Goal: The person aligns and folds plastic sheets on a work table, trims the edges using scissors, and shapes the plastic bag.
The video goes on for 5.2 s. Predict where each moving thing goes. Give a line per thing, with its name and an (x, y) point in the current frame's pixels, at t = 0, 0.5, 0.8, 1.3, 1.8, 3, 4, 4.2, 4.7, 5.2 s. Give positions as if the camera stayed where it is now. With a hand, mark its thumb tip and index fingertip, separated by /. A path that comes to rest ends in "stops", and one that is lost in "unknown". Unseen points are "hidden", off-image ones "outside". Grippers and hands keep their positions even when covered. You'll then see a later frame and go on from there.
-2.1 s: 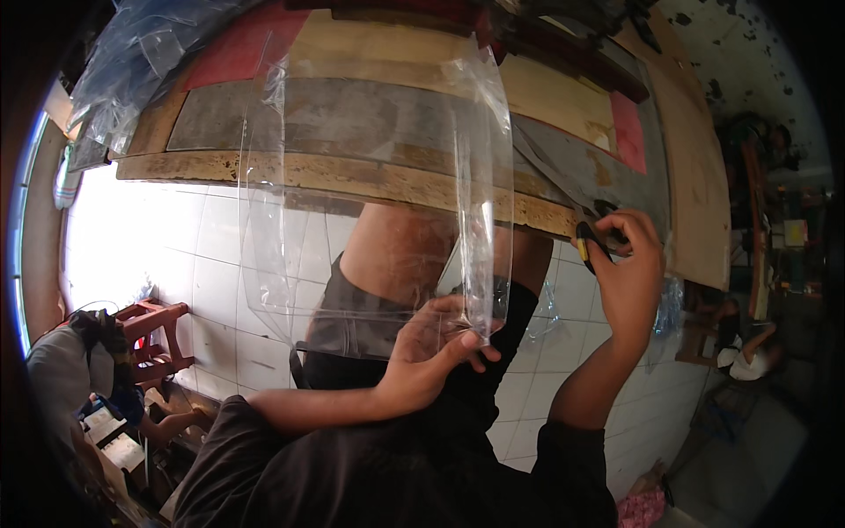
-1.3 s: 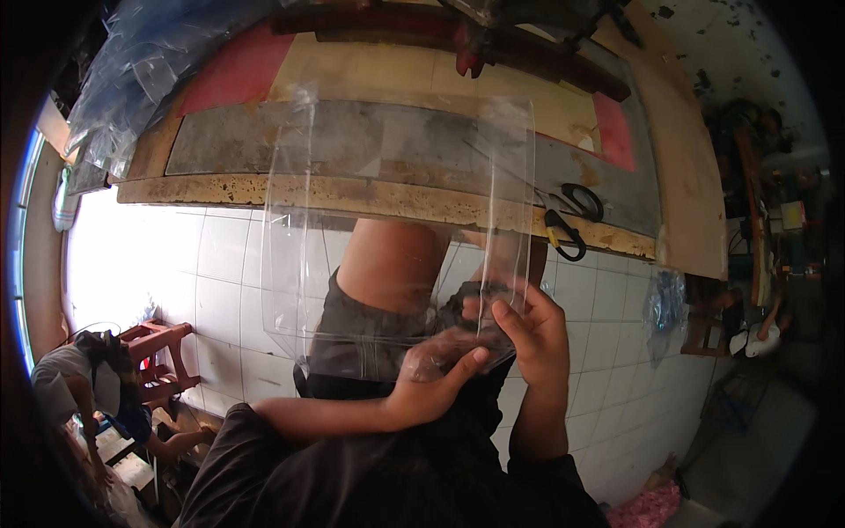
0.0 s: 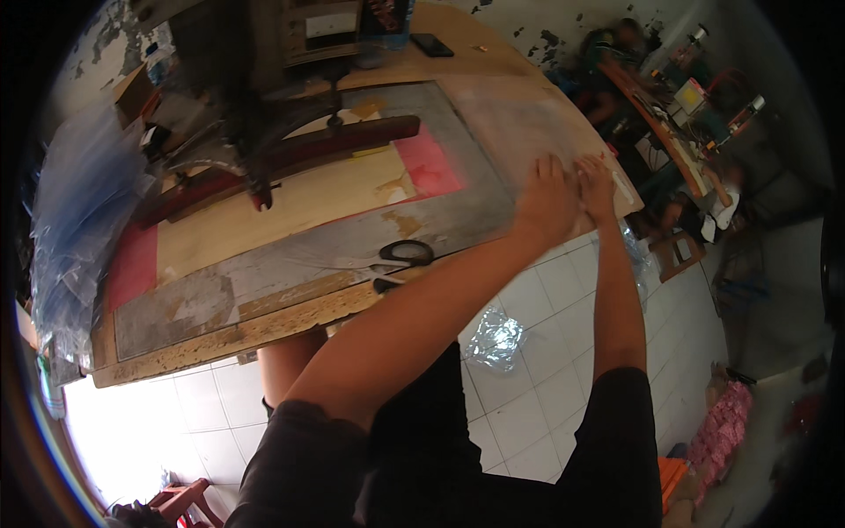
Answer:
clear plastic bag: (531, 145) (531, 162) (526, 163) (524, 163) (528, 156) (531, 183) stops
clear plastic bag: hidden hidden hidden hidden hidden hidden (324, 353) (334, 344) (329, 335) (328, 336)
left hand: (566, 203)/(552, 174) (535, 188)/(508, 145) (538, 199)/(503, 145) (535, 185)/(508, 145) (502, 245)/(497, 198) unknown
right hand: (578, 169)/(575, 155) (568, 174)/(576, 160) (558, 168)/(571, 148) (549, 159)/(556, 141) (549, 157)/(556, 141) (488, 265)/(487, 229) (421, 360)/(431, 299) (432, 351)/(433, 306) (434, 326)/(439, 298) (441, 326)/(451, 292)

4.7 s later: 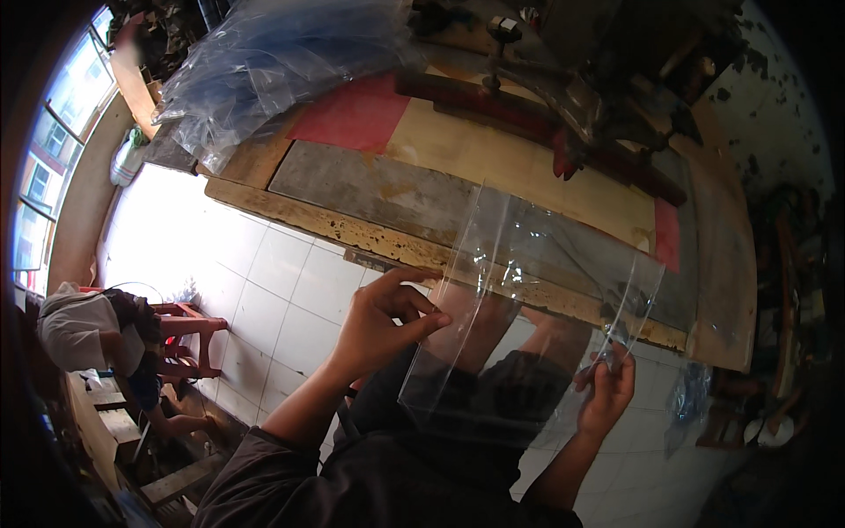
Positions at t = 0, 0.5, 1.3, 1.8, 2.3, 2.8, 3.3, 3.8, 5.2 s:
clear plastic bag: (528, 317) (530, 318) (495, 317) (493, 316) (488, 315) (480, 299) (478, 287) (473, 291) (480, 297)
left hand: (444, 320)/(435, 281) (439, 325)/(432, 264) (374, 276)/(372, 243) (372, 275)/(370, 242) (359, 262)/(351, 224) (512, 477)/(523, 457) (501, 400)/(512, 371) (494, 398)/(507, 380) (501, 401)/(516, 380)
right hand: (603, 363)/(613, 342) (611, 368)/(625, 344) (592, 379)/(592, 345) (592, 367)/(596, 335) (583, 358)/(590, 322) (579, 334)/(578, 317) (524, 402)/(557, 368) (488, 427)/(510, 363) (574, 347)/(564, 342)

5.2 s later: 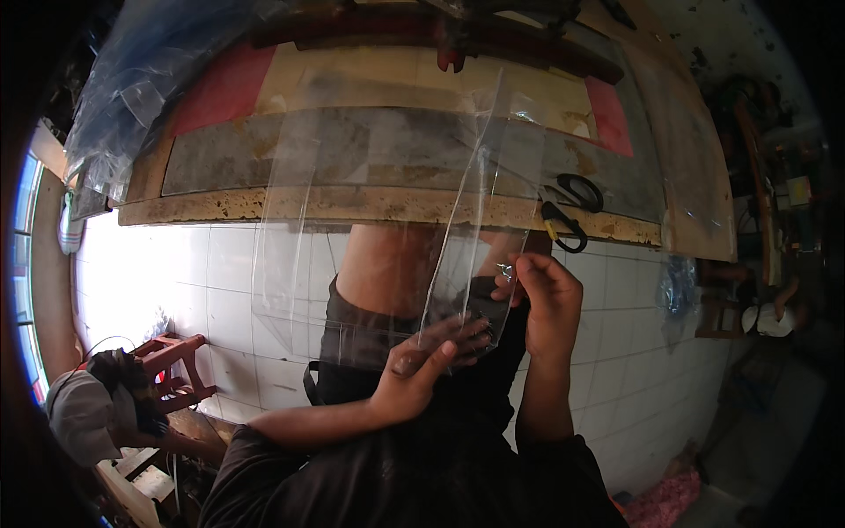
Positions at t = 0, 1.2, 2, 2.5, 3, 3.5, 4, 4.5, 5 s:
black and yellow scissors: (540, 195) (540, 195) (541, 195) (580, 237) (526, 344) (516, 337) (517, 343) (529, 343) (520, 339)
clear plastic bag: (396, 231) (381, 232) (389, 224) (367, 243) (376, 237) stops
left hand: (451, 344)/(466, 315) (447, 336)/(461, 301) (467, 325)/(474, 284) (457, 348)/(453, 299) (466, 340)/(462, 289) stops
right hand: (521, 263)/(510, 259) (511, 285)/(510, 264) (569, 234)/(586, 195) (590, 284)/(604, 254) (490, 401)/(515, 358) (487, 385)/(524, 354) (486, 388)/(521, 362) (489, 396)/(515, 372) (489, 392)/(525, 362)

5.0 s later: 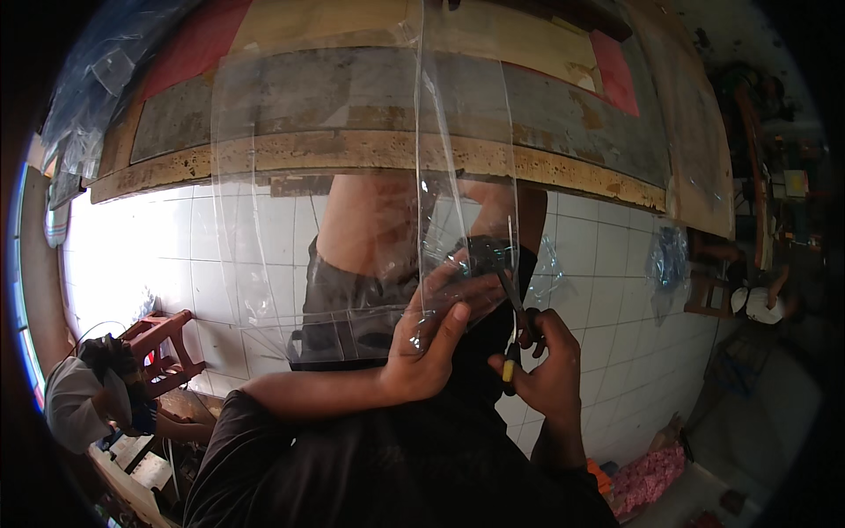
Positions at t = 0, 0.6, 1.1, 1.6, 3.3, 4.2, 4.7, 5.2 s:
right hand: (484, 361)/(523, 329) (484, 353)/(525, 327) (483, 358)/(523, 333) (483, 357)/(514, 342) (480, 364)/(503, 345) (487, 373)/(492, 359) stops

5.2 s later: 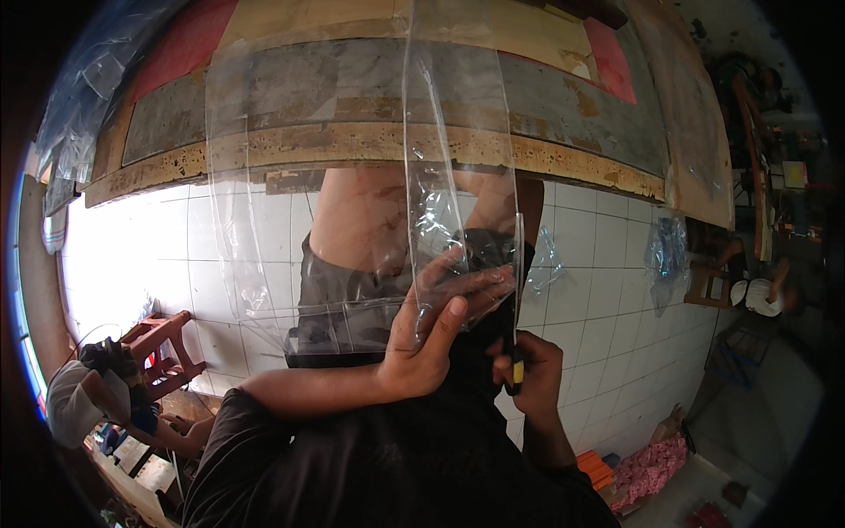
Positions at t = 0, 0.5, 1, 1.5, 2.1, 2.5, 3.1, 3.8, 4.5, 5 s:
black and yellow scissors: (516, 304) (521, 281) (516, 279) (514, 282) (516, 284) (516, 285) (519, 265) (522, 262) (524, 264) (526, 256)
clear plastic bag: (359, 185) (360, 185) (362, 183) (361, 183) (362, 183) (362, 184) (362, 187) (367, 188) (366, 191) (375, 195)
left hand: (457, 303)/(456, 244) (456, 303)/(455, 245) (457, 306)/(457, 247) (458, 307)/(458, 247) (461, 309)/(460, 249) (461, 309)/(461, 250) (462, 315)/(463, 255) (461, 321)/(470, 268) (468, 325)/(474, 271) (474, 336)/(480, 282)
right hand: (484, 364)/(492, 353) (485, 339)/(515, 309) (484, 327)/(523, 313) (492, 324)/(517, 316) (501, 324)/(520, 309) (507, 323)/(522, 317) (504, 314)/(531, 297) (506, 313)/(530, 297) (509, 314)/(532, 298) (512, 304)/(531, 292)

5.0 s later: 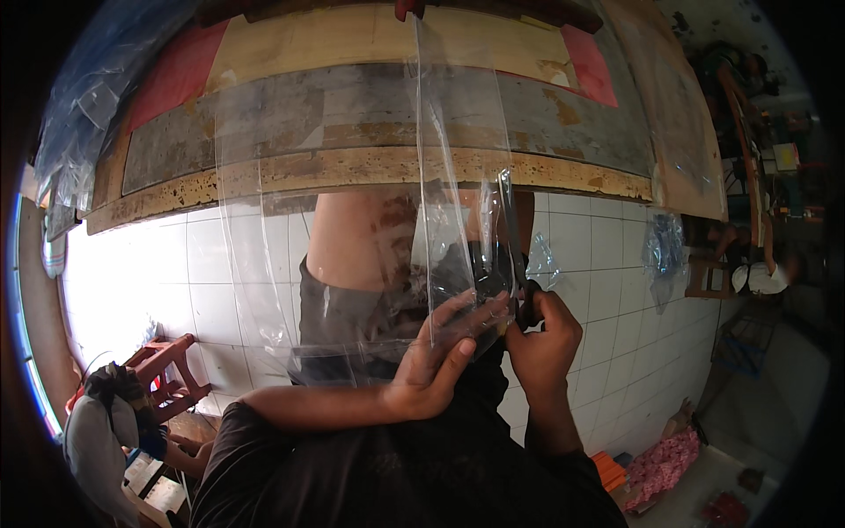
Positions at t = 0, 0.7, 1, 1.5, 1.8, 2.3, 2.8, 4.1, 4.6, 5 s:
black and yellow scissors: (518, 265) (522, 261) (521, 262) (534, 262) (561, 287) (625, 287) (598, 193) (519, 274) (507, 305) (500, 258)
clear plastic bag: (366, 216) (370, 224) (368, 225) (379, 226) (378, 225) (377, 224) (393, 224) (362, 261) (366, 262) (368, 266)
left hand: (469, 346)/(472, 294) (476, 356)/(489, 308) (478, 358)/(490, 304) (475, 363)/(490, 312) (476, 362)/(487, 309) (473, 360)/(482, 304) (481, 367)/(488, 308) (443, 131)/(435, 128) (445, 127)/(442, 123) (443, 128)/(447, 113)
right hand: (506, 313)/(524, 300) (504, 303)/(524, 296) (503, 302)/(526, 301) (514, 309)/(526, 303) (534, 327)/(537, 312) (589, 325)/(579, 291) (537, 221)/(544, 207) (511, 338)/(499, 290) (494, 354)/(491, 311) (474, 318)/(484, 283)

